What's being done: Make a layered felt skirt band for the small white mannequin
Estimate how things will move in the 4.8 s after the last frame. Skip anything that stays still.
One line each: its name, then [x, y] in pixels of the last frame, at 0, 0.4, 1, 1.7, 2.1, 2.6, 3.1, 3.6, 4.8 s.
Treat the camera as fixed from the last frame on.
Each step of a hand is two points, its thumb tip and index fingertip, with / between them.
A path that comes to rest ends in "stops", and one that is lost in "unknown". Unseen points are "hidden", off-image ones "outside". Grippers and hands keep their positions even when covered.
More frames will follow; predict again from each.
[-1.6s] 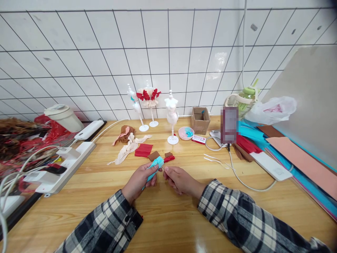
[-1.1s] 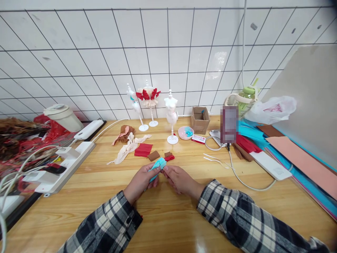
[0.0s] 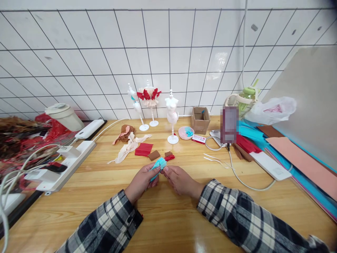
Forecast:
black thread snips: [162, 171] [163, 172] [163, 171] [167, 174] [168, 174] [165, 171] [170, 175] [170, 175] [166, 171]

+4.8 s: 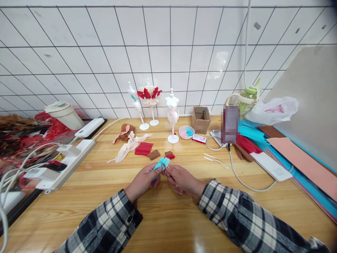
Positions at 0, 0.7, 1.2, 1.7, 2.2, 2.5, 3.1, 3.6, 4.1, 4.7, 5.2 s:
folded turquoise sheet: [159, 165] [142, 153] [137, 158] stops
black thread snips: [166, 171] [182, 154] [175, 165] [176, 164] [181, 152] [184, 149] [184, 149] [184, 149] [184, 149] [184, 149] [183, 152]
flat turquoise strip: hidden [171, 162] [171, 164] [168, 168] [161, 165] [163, 166] [165, 169] [169, 170] [169, 166] [171, 168] [166, 167]
left hand: [164, 167]/[165, 174] [142, 158]/[143, 146] [153, 163]/[155, 156] [169, 167]/[168, 166] [162, 163]/[162, 158] [164, 169]/[161, 163] [163, 172]/[162, 163] [163, 170]/[159, 167] [157, 170]/[157, 168] [159, 172]/[157, 177] [157, 166]/[155, 171]
right hand: [166, 165]/[168, 176] [177, 157]/[178, 156] [172, 166]/[172, 163] [169, 167]/[169, 169] [184, 157]/[182, 147] [170, 165]/[168, 161] [172, 170]/[174, 168] [177, 170]/[179, 168] [181, 161]/[181, 161] [183, 161]/[181, 158] [188, 157]/[183, 154]

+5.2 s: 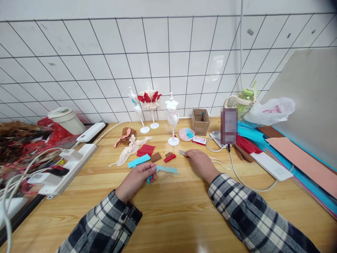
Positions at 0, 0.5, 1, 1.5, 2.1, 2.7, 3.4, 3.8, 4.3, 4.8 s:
black thread snips: [183, 153] [179, 162] [178, 164] [184, 160] [176, 172] [171, 170] [172, 172] [173, 173] [174, 169] [183, 168]
flat turquoise strip: [167, 169] [159, 161] [166, 169] [170, 166] [164, 160] [168, 165] [169, 166] [170, 167] [168, 164] [170, 168]
left hand: [158, 168]/[157, 174] [156, 165]/[157, 161] [169, 177]/[169, 166] [169, 174]/[167, 179] [160, 166]/[162, 162] [168, 173]/[168, 165] [168, 173]/[169, 164] [169, 173]/[170, 164] [161, 167]/[163, 160] [163, 170]/[162, 161]
right hand: [189, 158]/[184, 156] [181, 169]/[176, 165] [170, 169]/[173, 173] [174, 165]/[177, 165] [173, 164]/[170, 177] [171, 168]/[171, 180] [169, 168]/[175, 179] [170, 168]/[173, 179] [173, 164]/[172, 176] [174, 172]/[179, 177]

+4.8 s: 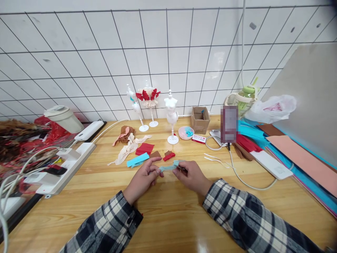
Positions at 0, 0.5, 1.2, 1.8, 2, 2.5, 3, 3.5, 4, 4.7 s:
black thread snips: [181, 168] [190, 152] [176, 174] [181, 157] [172, 155] [175, 152] [172, 162] [171, 170] [174, 166] [182, 155]
crumpled turquoise offcut: hidden [150, 175] [144, 163] [131, 175] stops
red strip: [169, 157] [169, 157] [169, 157] [169, 157] [168, 157] [169, 155] [164, 168] [158, 167] [159, 166] [164, 166]
left hand: [162, 169]/[161, 160] [158, 172]/[159, 160] [148, 165]/[149, 157] [162, 176]/[168, 161] [157, 168]/[161, 156] [156, 163]/[159, 157] [163, 165]/[161, 159] [158, 164]/[157, 171] [158, 164]/[161, 164] [158, 171]/[159, 172]
right hand: [173, 171]/[178, 176] [192, 158]/[191, 156] [180, 174]/[169, 170] [182, 159]/[175, 153] [174, 155]/[170, 152] [176, 154]/[175, 152] [169, 167]/[168, 168] [166, 172]/[160, 169] [166, 168]/[163, 167] [176, 161]/[176, 161]

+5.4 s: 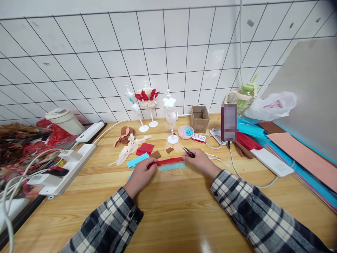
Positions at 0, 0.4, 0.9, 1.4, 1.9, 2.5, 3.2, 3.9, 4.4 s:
black thread snips: [189, 153] [189, 154] [186, 155] [186, 155] [187, 155] [176, 169] [171, 172] stops
red strip: [169, 162] [172, 163] [172, 164] [172, 164] [171, 163] [163, 157] [165, 166] [165, 169] [162, 167]
left hand: [157, 164]/[159, 166] [161, 165]/[158, 171] [162, 164]/[157, 170] [162, 164]/[157, 169] [160, 165]/[157, 171] [159, 163]/[160, 163] [167, 169]/[169, 165] [168, 171]/[170, 165] [166, 168]/[165, 168]
right hand: [183, 158]/[184, 160] [186, 161]/[187, 163] [187, 161]/[188, 163] [186, 161]/[188, 163] [185, 159]/[186, 161] [175, 159]/[173, 171] [170, 166]/[171, 178] stops

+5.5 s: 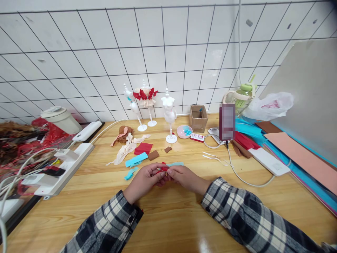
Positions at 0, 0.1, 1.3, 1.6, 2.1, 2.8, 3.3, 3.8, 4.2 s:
black thread snips: [168, 174] [169, 174] [172, 167] [186, 151] [186, 151] [193, 152] stops
red strip: [164, 168] [164, 168] [166, 183] [164, 182] [163, 183] [142, 163] stops
red offcut: hidden hidden hidden [136, 160] [129, 156] stops
thin white strip: [213, 155] [213, 155] [213, 155] [213, 155] [213, 155] [213, 155] [206, 153] [202, 141] [169, 177]
left hand: [168, 173]/[169, 170] [168, 173]/[169, 169] [157, 186]/[158, 185] [145, 160]/[146, 157] [162, 195]/[162, 184] [159, 174]/[165, 165] [169, 185]/[172, 172] [164, 172]/[169, 173] [171, 178]/[168, 183]
right hand: [167, 170]/[171, 180] [166, 171]/[170, 180] [167, 175]/[168, 177] [181, 156]/[182, 156] [189, 153]/[186, 148] [214, 149]/[216, 153] [214, 154]/[215, 156] [210, 147]/[209, 146] [181, 182]/[175, 183]

